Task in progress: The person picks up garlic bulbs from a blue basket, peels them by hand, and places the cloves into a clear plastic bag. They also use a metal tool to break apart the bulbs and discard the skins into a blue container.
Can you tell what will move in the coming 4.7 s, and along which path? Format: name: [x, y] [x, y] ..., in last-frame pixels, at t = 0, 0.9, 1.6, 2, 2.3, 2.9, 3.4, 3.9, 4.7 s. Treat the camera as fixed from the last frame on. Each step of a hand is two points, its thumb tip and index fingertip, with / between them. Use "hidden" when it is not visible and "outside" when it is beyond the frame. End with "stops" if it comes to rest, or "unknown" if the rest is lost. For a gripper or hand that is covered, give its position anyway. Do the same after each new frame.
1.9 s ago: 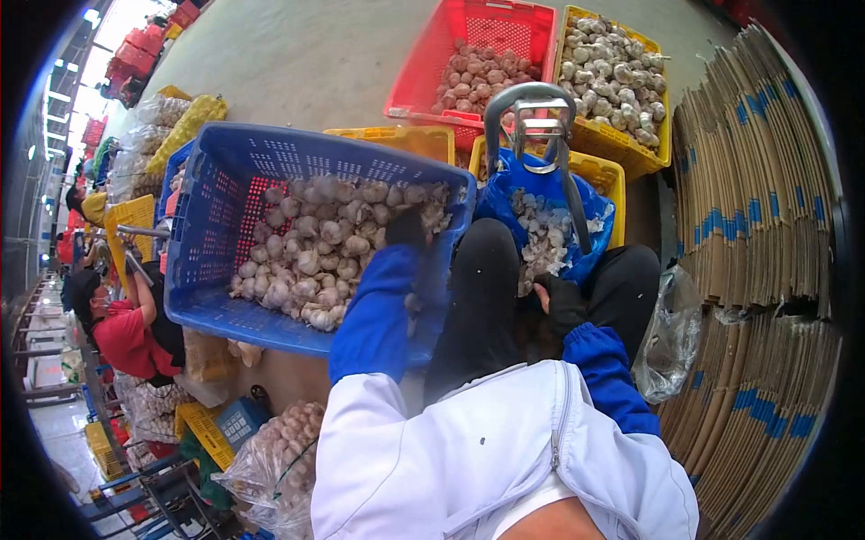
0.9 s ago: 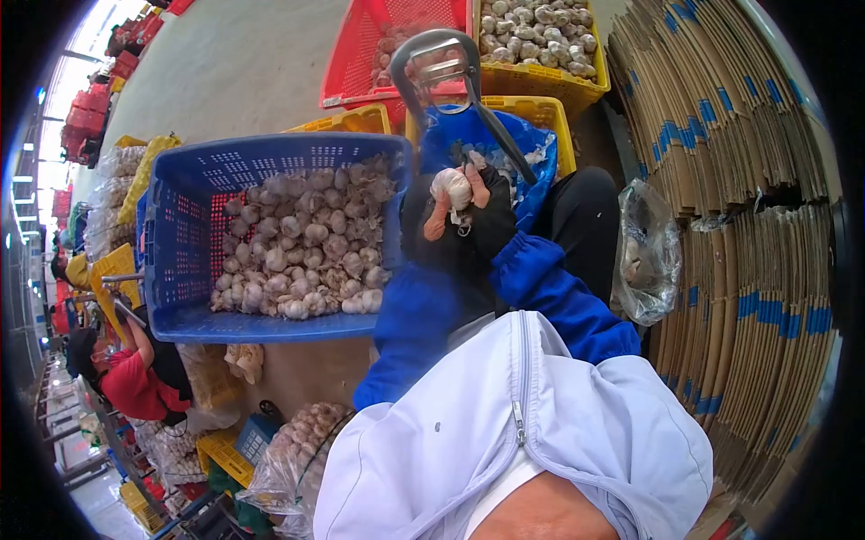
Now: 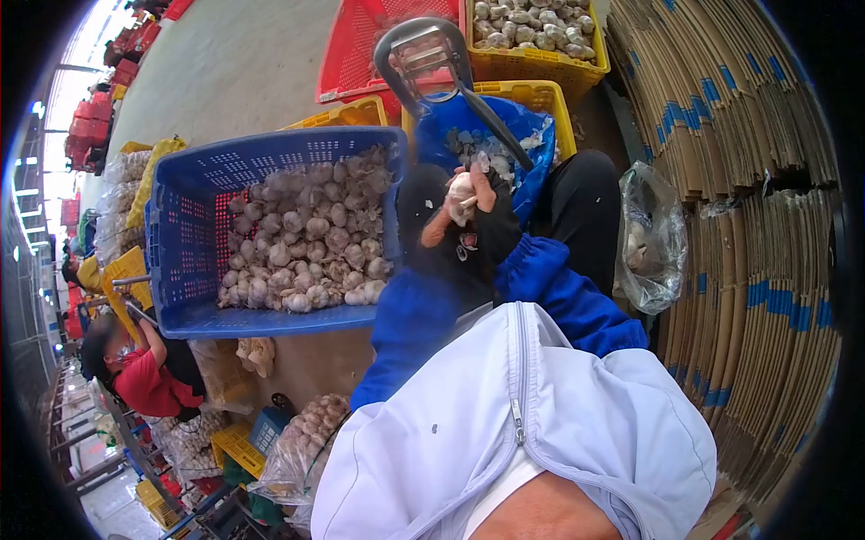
white garlic bulb: [461, 194] [430, 210] [429, 227] [433, 224] [437, 227] [441, 224] [431, 236] [431, 241] [426, 216]
left hand: [432, 194]/[459, 179] [432, 213]/[433, 190] [407, 223]/[429, 210] [413, 227]/[445, 214] [415, 220]/[444, 210] [435, 211]/[434, 207] [425, 223]/[438, 213] [409, 224]/[442, 221] [433, 229]/[420, 197]
right hand: [477, 166]/[454, 173] [442, 201]/[432, 188] [437, 211]/[424, 206] [426, 244]/[429, 216] [445, 215]/[442, 215] [460, 214]/[448, 222] [445, 249]/[446, 245] [441, 272]/[426, 269] [454, 216]/[449, 196]

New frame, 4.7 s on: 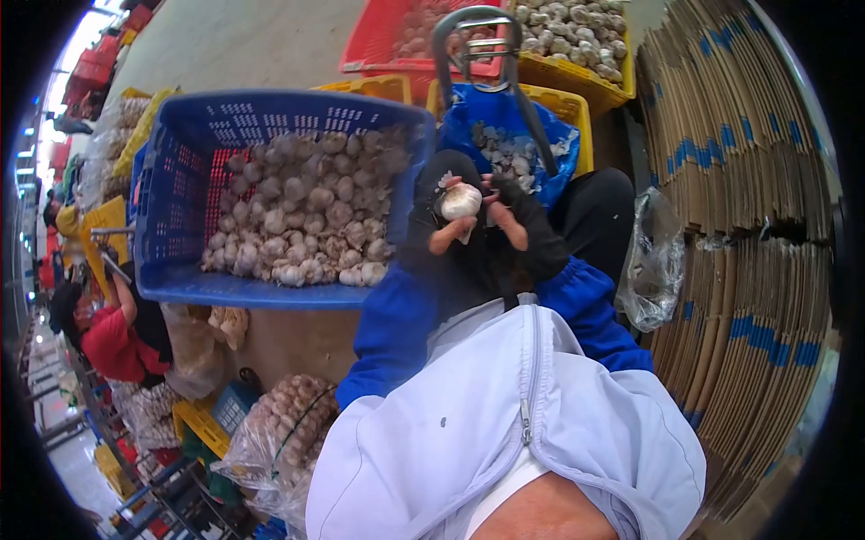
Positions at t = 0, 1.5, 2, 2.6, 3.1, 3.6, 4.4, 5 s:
white garlic bulb: [459, 202] [358, 36] hidden hidden hidden hidden hidden hidden
white garlic bulb: hidden hidden [366, 183] [470, 167] [489, 176] [490, 165] [485, 111] [485, 104]
left hand: [467, 217]/[455, 182] [319, 193]/[302, 195] [369, 175]/[362, 168] [474, 175]/[467, 159] [469, 169]/[483, 160] [497, 169]/[486, 132] [491, 117]/[482, 104] [497, 103]/[490, 103]
right hand: [492, 207]/[489, 187] [379, 72]/[355, 81] [359, 170]/[356, 150] [508, 136]/[496, 134] [548, 126]/[534, 124] [510, 159]/[507, 142] [548, 158]/[553, 143] [557, 159]/[570, 149]

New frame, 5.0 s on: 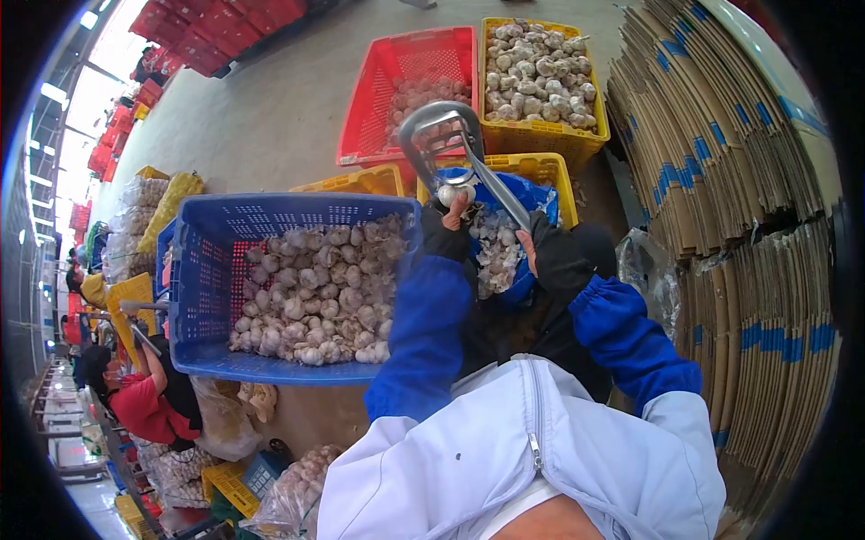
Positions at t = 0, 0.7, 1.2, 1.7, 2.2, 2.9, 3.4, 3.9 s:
white garlic bulb: [454, 193] [455, 198] [456, 194] [456, 193] [455, 202] [437, 224] [456, 201] [452, 192]
left hand: [463, 191]/[460, 190] [455, 204]/[456, 192] [456, 196]/[459, 193] [453, 195]/[458, 188] [448, 207]/[457, 191] [418, 218]/[443, 209] [428, 187]/[455, 186] [434, 181]/[455, 180]
right hand: [520, 233]/[535, 219] [509, 227]/[518, 212] [522, 235]/[535, 220] [507, 221]/[513, 212] [516, 234]/[525, 222] [519, 235]/[524, 232] stops

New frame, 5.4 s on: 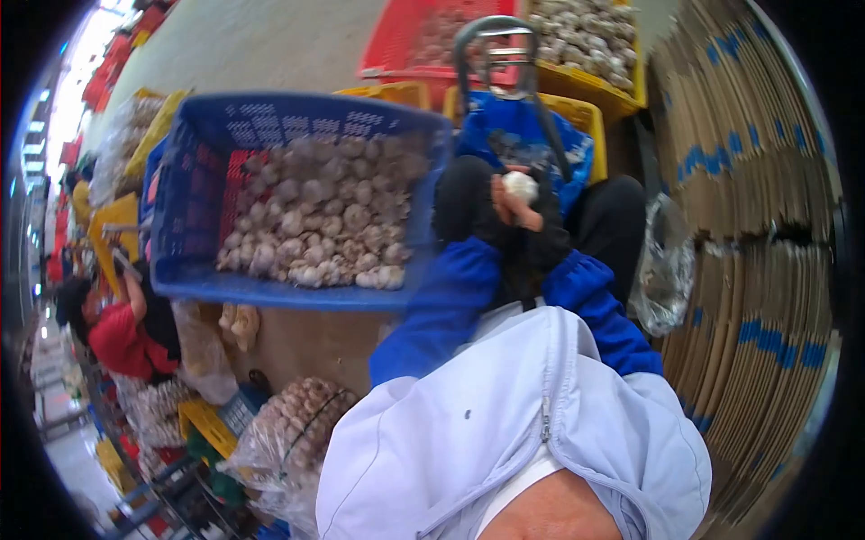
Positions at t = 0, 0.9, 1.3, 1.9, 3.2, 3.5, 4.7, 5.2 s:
white garlic bulb: hidden hidden [429, 142] [503, 113] [487, 121] [476, 130] [500, 118] [483, 145]
left hand: [508, 178]/[515, 174] [366, 190]/[361, 179] [409, 139]/[431, 132] [503, 116]/[507, 109] [484, 124]/[488, 114] [450, 120]/[484, 118] [470, 108]/[502, 103] [462, 128]/[485, 128]
right hand: [508, 194]/[514, 171] [624, 208]/[637, 187] [552, 160]/[559, 151] [577, 170]/[580, 160] [553, 164]/[563, 154] [566, 172]/[573, 166] [564, 167]/[577, 161] [554, 150]/[569, 142]

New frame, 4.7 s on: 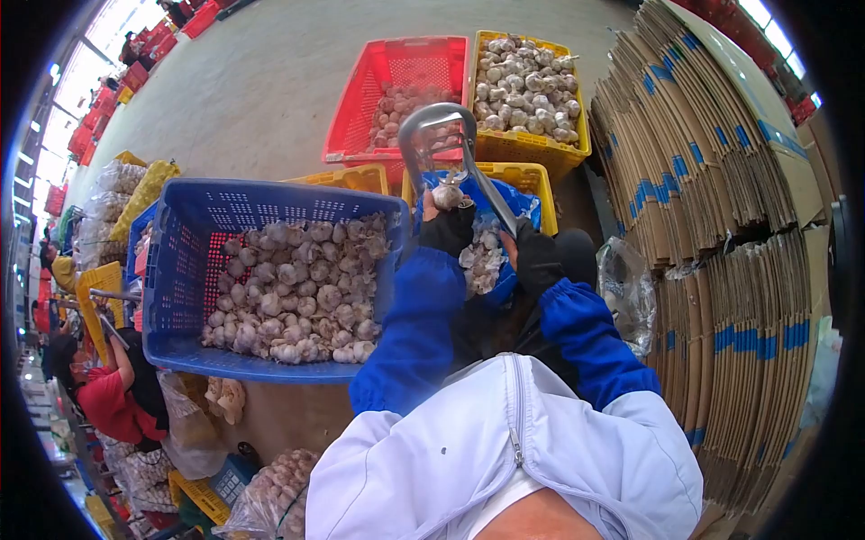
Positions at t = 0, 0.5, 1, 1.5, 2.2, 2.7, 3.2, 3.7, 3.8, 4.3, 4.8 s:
white garlic bulb: [447, 197] [433, 225] [475, 258] [468, 266] [457, 262] [463, 273] [423, 276] [444, 288] [448, 288] [620, 274] hidden
left hand: [420, 191]/[448, 183] [412, 212]/[433, 210] [460, 258]/[461, 245] [465, 269]/[457, 248] [462, 271]/[450, 248] [443, 272]/[459, 268] [414, 281]/[438, 261] [438, 284]/[457, 274] [441, 280]/[451, 271] [303, 264]/[293, 253] [288, 250]/[283, 236]
right hand: [507, 235]/[518, 227] [498, 220]/[511, 210] [487, 224]/[467, 237] [494, 228]/[482, 234] [488, 234]/[466, 248] [482, 256]/[463, 260] [468, 255]/[477, 228] [470, 262]/[470, 245] [461, 289]/[460, 259] [607, 277]/[611, 266] [641, 299]/[641, 292]

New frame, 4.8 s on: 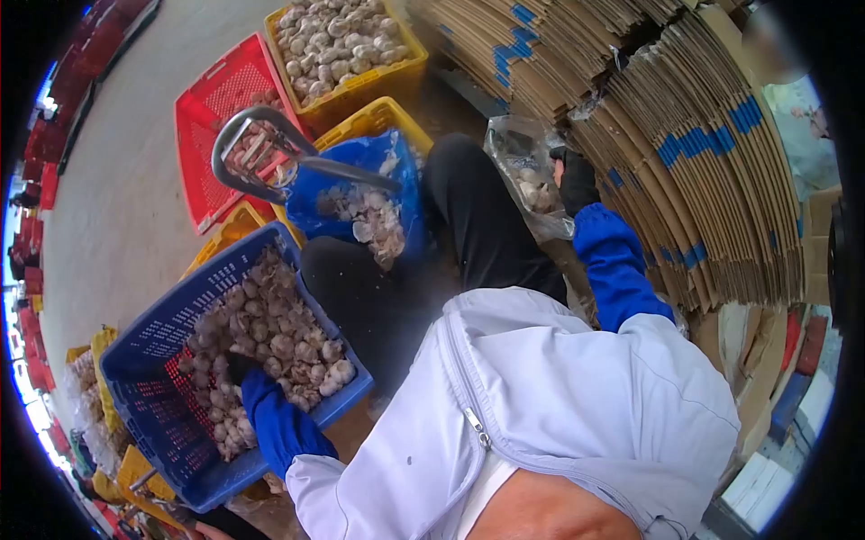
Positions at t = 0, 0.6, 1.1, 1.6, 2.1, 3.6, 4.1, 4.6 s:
white garlic bulb: hidden [304, 276] [330, 226] [305, 196] [300, 203] [294, 211] [344, 219] [371, 236]
left hand: [224, 334]/[212, 326] [321, 291]/[301, 263] [323, 238]/[315, 214] [309, 201]/[297, 185] [274, 215]/[293, 190] [277, 215]/[290, 195] [329, 211]/[342, 217] [334, 228]/[340, 225]
right hand: [557, 161]/[553, 154] [323, 288]/[302, 276] [348, 237]/[342, 229] [368, 193]/[371, 179] [371, 191]/[375, 186] [358, 186]/[366, 175] [342, 209]/[335, 208] [361, 228]/[351, 227]

